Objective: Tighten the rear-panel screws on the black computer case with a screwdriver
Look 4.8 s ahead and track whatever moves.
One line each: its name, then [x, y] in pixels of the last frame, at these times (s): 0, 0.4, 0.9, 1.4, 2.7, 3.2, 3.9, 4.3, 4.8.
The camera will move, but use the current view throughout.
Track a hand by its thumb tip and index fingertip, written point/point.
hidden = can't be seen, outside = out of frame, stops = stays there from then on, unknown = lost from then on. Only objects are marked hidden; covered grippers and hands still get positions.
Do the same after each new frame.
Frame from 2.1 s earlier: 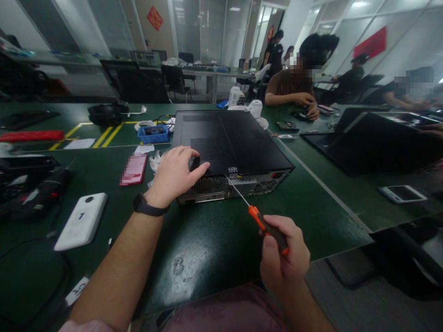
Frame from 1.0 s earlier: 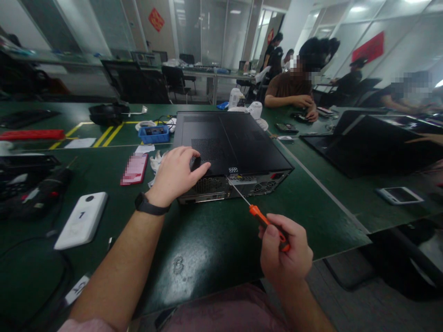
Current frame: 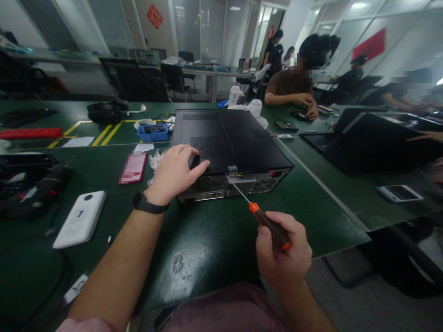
left hand: [207, 162]/[199, 156] [207, 162]/[199, 156] [207, 162]/[199, 156] [207, 162]/[199, 156] [207, 162]/[199, 156] [207, 162]/[199, 156] [220, 178]/[223, 172] [225, 174]/[228, 177] [226, 174]/[228, 178]

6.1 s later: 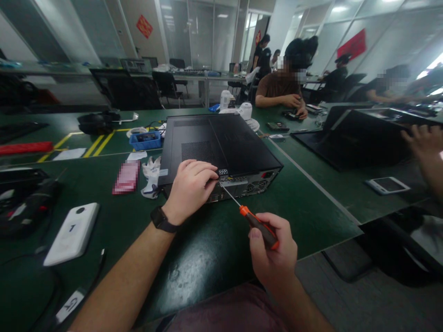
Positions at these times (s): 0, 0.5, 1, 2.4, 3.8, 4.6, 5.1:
orange and black screwdriver: [245, 211] [245, 212] [243, 212] [242, 214] [251, 218] [261, 226] [264, 232]
small metal screw: [219, 181] [219, 181] [219, 182] [219, 181] [220, 183] [223, 193] [224, 191]
left hand: [215, 178]/[217, 180] [216, 178]/[217, 181] [215, 179]/[215, 180] [215, 179]/[217, 180] [217, 181]/[218, 183] [221, 193]/[217, 190] [223, 192]/[223, 192]
right hand: [253, 228]/[258, 217] [255, 227]/[258, 217] [254, 231]/[260, 214] [252, 231]/[251, 221] [262, 235]/[262, 224] [275, 231]/[273, 228] [280, 237]/[275, 234]

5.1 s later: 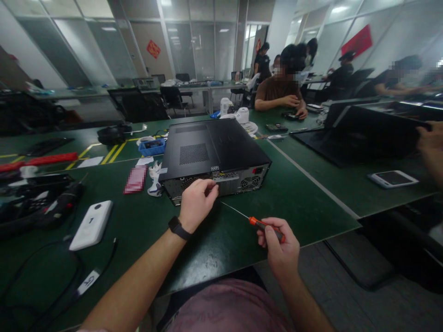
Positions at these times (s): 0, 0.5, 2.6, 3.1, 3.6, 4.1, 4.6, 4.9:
orange and black screwdriver: [253, 221] [245, 223] [220, 239] [220, 239] [220, 239] [220, 239] [228, 220] [233, 217]
left hand: [215, 187]/[216, 187] [209, 212]/[209, 212] [171, 188]/[166, 176] [171, 171]/[172, 169] [170, 173]/[173, 170] [199, 239]/[196, 231] [208, 234]/[206, 236] [204, 217]/[204, 220]
right hand: [267, 225]/[264, 223] [255, 231]/[253, 225] [265, 176]/[273, 168] unknown

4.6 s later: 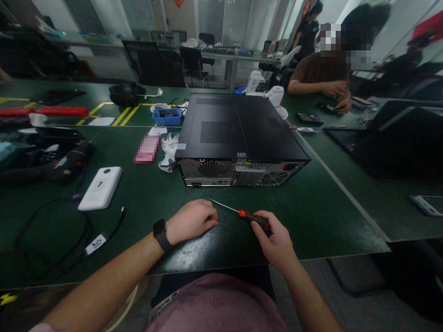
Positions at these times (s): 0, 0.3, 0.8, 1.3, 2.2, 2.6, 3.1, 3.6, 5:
orange and black screwdriver: [242, 214] [249, 212] [250, 214] [244, 213] [242, 213] [241, 213] [240, 214] [238, 214] [252, 209]
small metal screw: hidden hidden [212, 191] [210, 194] [208, 194] [209, 193] [209, 190] [209, 189] [237, 169]
left hand: [218, 223]/[216, 224] [218, 206]/[216, 208] [212, 194]/[207, 192] [208, 194]/[205, 191] [208, 194]/[206, 189] [208, 192]/[208, 191] [209, 190]/[210, 187] [209, 191]/[210, 187] [238, 167]/[240, 166]
right hand: [254, 222]/[254, 217] [261, 220]/[262, 215] [261, 223]/[262, 218] [256, 222]/[258, 218] [254, 220]/[254, 217] [253, 218]/[251, 222] [248, 221]/[249, 219] [245, 225]/[246, 221] [254, 227]/[257, 215]

